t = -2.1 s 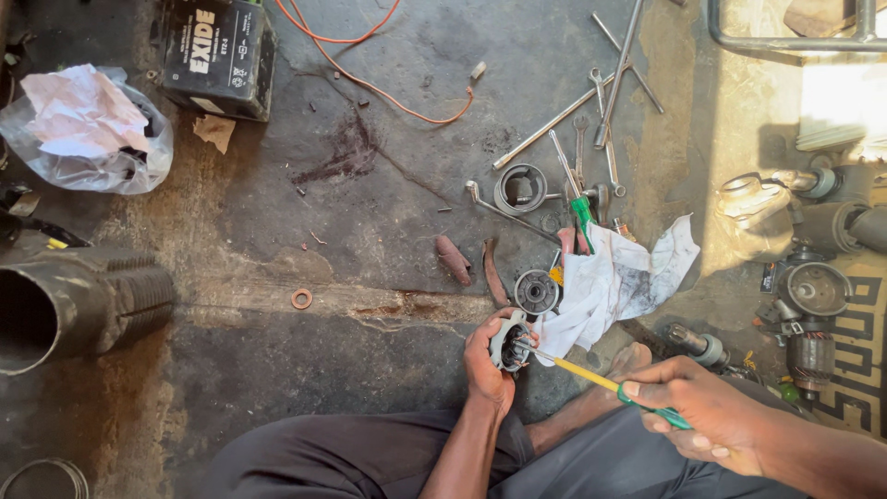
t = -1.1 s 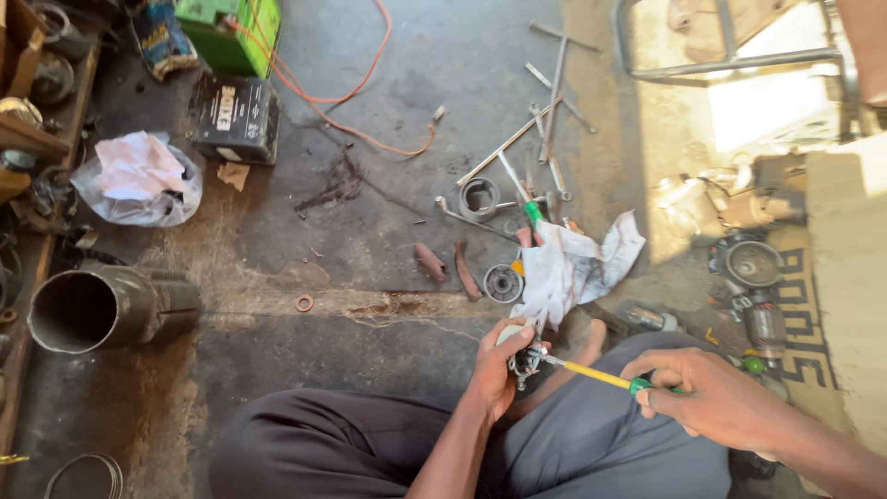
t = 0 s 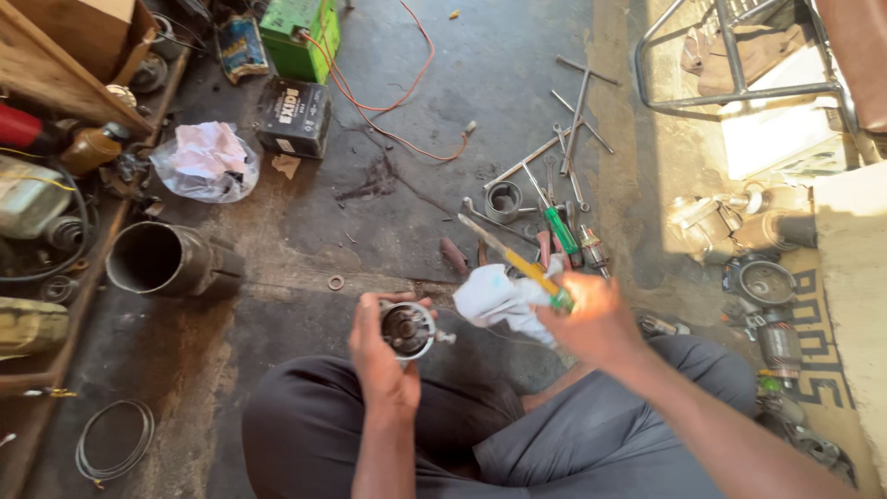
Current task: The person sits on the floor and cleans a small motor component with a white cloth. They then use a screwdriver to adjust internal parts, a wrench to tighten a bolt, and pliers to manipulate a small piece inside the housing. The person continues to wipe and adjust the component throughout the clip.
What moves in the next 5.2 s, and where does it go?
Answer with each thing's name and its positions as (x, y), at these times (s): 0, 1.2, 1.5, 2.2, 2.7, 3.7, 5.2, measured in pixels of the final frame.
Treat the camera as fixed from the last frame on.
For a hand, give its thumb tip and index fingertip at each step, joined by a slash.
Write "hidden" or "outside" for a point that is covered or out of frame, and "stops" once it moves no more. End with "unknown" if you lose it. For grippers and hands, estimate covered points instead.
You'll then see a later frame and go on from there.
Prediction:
round metal motor brush housing: (407, 330) (527, 340) (531, 344) (528, 341) (529, 338) (530, 334) (531, 325)
yellow-shaft screwdriver with green handle: (531, 273) (600, 359) (602, 355) (608, 345) (598, 344) (592, 347) (604, 366)
white cloth: (502, 301) (463, 334) (460, 337) (458, 327) (460, 319) (462, 311) (462, 307)
left hand: (366, 301)/(390, 303) (530, 371)/(530, 315) (509, 360)/(537, 320) (518, 364)/(534, 317) (510, 361)/(536, 313) (510, 354)/(538, 308) (512, 343)/(536, 301)
right hand: (537, 317)/(552, 286) (612, 373)/(605, 356) (616, 367)/(607, 351) (611, 343)/(613, 349) (603, 341)/(607, 359) (605, 355)/(614, 364) (609, 361)/(613, 383)

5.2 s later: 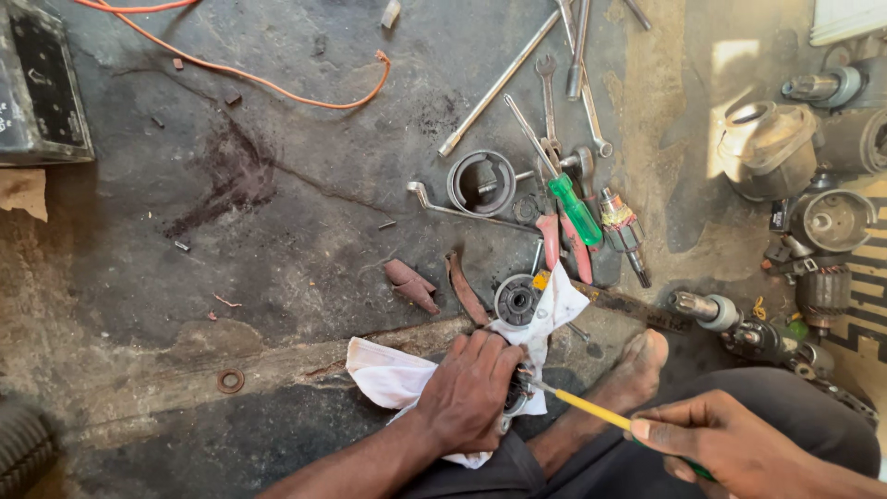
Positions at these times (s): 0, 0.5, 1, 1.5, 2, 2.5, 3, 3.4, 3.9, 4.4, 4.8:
yellow-shaft screwdriver with green handle: (621, 421) (623, 426) (624, 415) (621, 421) (631, 414) (633, 421) (643, 424) (632, 429) stops
left hand: (496, 416)/(519, 350) (495, 416)/(518, 354) (493, 419)/(521, 352) (493, 415)/(519, 353) (487, 423)/(521, 352) (489, 427)/(526, 358) (493, 426)/(525, 357) (490, 418)/(522, 355) (496, 420)/(520, 359) (496, 418)/(518, 361) (505, 401)/(517, 362)
right hand: (632, 424)/(634, 443) (635, 431)/(646, 458) (637, 434)/(679, 470) (640, 447)/(654, 443) (649, 442)/(645, 420) (650, 424)/(660, 439) (683, 433)/(669, 429) (662, 439)/(654, 438) (656, 443)/(644, 442) (669, 454)/(655, 440) (660, 455)/(643, 438)

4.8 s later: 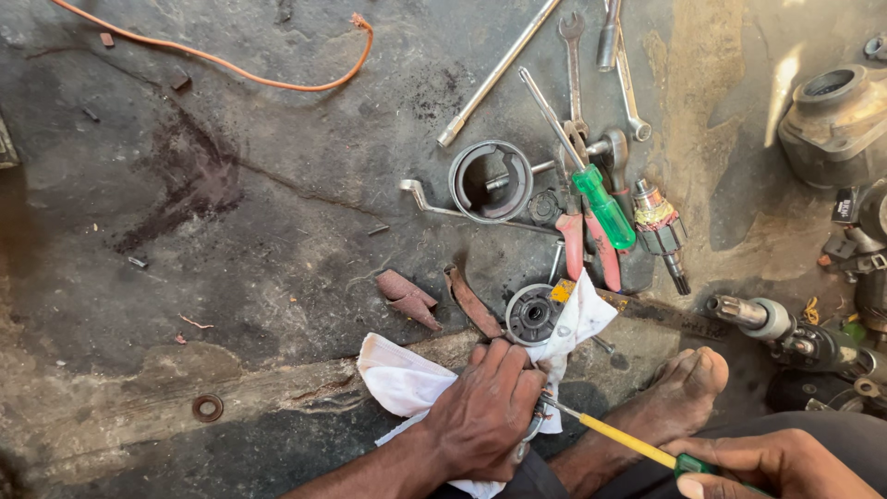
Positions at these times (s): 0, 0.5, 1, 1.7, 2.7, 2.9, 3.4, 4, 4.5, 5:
round metal motor brush housing: (534, 417) (533, 412) (529, 408) (527, 431) (515, 447) (523, 466) (533, 481) (524, 459) (524, 454) (518, 442)
yellow-shaft screwdriver with green handle: (658, 456) (652, 451) (647, 440) (732, 466) outside outside outside outside outside outside
white cloth: (419, 383) (417, 376) (418, 369) (386, 386) (383, 397) (392, 402) (402, 379) stops
left hand: (520, 425)/(534, 385) (514, 425)/(534, 381) (502, 436)/(548, 353) (523, 484)/(522, 371) (527, 483)/(512, 402) outside/(517, 420) outside/(541, 443) (555, 483)/(493, 426) (547, 471)/(513, 419) (532, 460)/(509, 408)
right hand: (691, 485)/(670, 461) (685, 488)/(666, 450) (679, 485)/(659, 437) outside/(768, 465) outside outside outside outside outside outside/(656, 491)

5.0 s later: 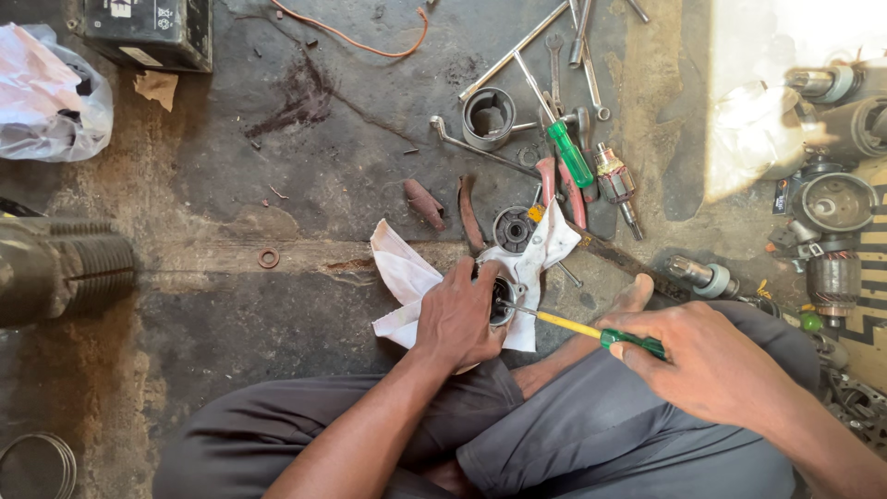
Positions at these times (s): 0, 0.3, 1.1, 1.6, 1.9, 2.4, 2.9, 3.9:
round metal motor brush housing: (499, 298) (501, 295) (495, 287) (503, 278) stops
yellow-shaft screwdriver with green handle: (589, 331) (585, 321) (590, 330) (618, 367) (609, 367) (605, 356) (593, 353) (576, 286)
left hand: (508, 317)/(495, 268) (510, 326)/(495, 265) (504, 309)/(500, 253) (495, 296)/(504, 247) (497, 306)/(502, 241) stops
right hand: (609, 352)/(597, 324) (607, 336)/(596, 316) (616, 343)/(622, 339) (645, 374)/(642, 378) (632, 373)/(632, 375) (619, 365)/(628, 369) (606, 367)/(610, 346) (622, 313)/(595, 276)

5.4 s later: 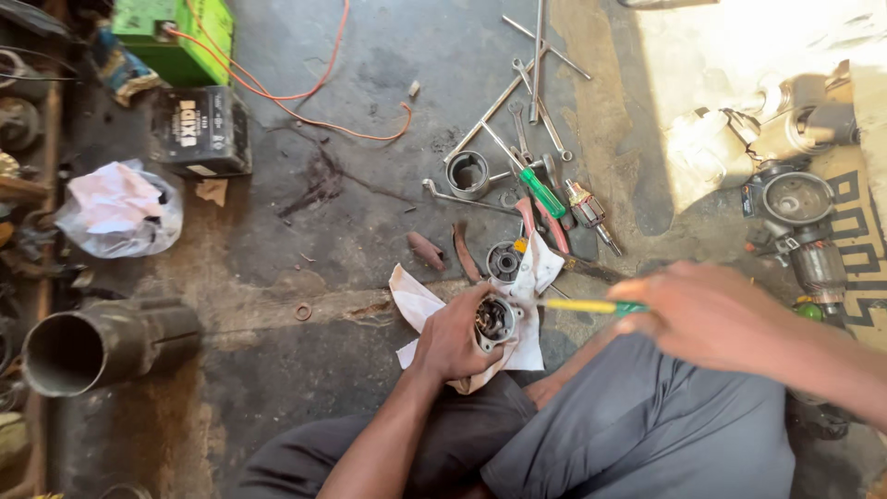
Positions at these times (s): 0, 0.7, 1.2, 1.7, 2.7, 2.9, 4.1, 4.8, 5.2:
round metal motor brush housing: (493, 320) (459, 355) (463, 334) (450, 310) (440, 310) (437, 308) (390, 297) (380, 293) (373, 289)
yellow-shaft screwdriver with green handle: (603, 306) (542, 326) (533, 337) stops
left hand: (503, 344)/(490, 280) (485, 394)/(452, 320) (460, 374)/(450, 292) (477, 343)/(436, 276) (471, 349)/(419, 270) (468, 348)/(417, 269) (411, 330)/(358, 264) (402, 323)/(345, 262) (416, 300)/(338, 270)
right hand: (638, 325)/(628, 299) (575, 318)/(557, 309) (497, 297)/(501, 314) (497, 284)/(497, 297) (500, 290)/(486, 281) (498, 272)/(493, 280) (495, 257)/(495, 251) (530, 214)/(528, 203) (531, 250)/(537, 231)

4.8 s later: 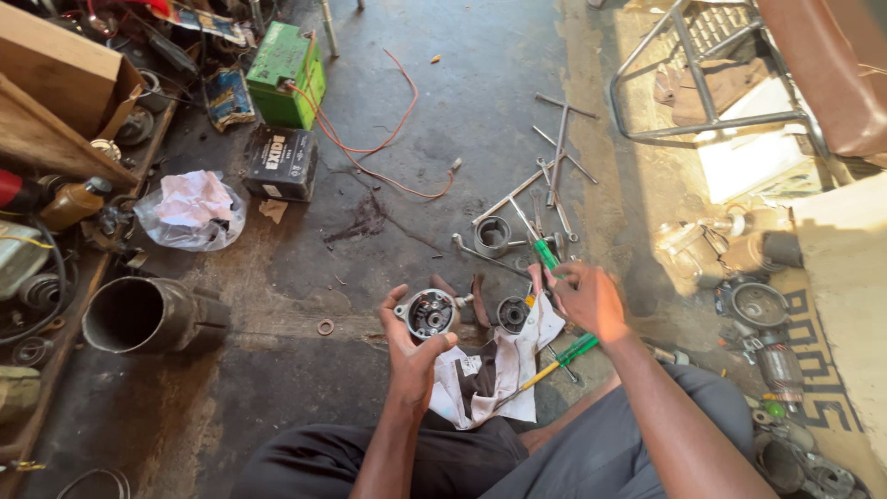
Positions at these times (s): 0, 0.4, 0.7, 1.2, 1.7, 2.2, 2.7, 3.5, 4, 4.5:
round metal motor brush housing: (430, 315) (418, 317) (436, 319) (454, 320) (478, 328) (448, 313) (434, 311) (436, 312) (460, 323) (485, 338)
offset ring wrench: (491, 259) (491, 259) (491, 259) (491, 259) (491, 259) (494, 259) (529, 245) (531, 315) (594, 297) (571, 275)
left hand: (446, 340)/(403, 287) (453, 331)/(391, 297) (463, 344)/(407, 285) (481, 356)/(426, 280) (498, 365)/(453, 283) (463, 329)/(413, 283) (445, 326)/(403, 282) (440, 340)/(406, 268) (487, 345)/(421, 286) (509, 361)/(467, 288)
right hand: (555, 281)/(553, 274) (550, 319)/(555, 306) (546, 309)/(552, 301) (538, 347)/(536, 328) (507, 323)/(508, 322) (517, 266)/(522, 262) (523, 257)/(523, 255) (538, 333)/(528, 327) (555, 301)/(576, 295) (551, 294)/(552, 294)

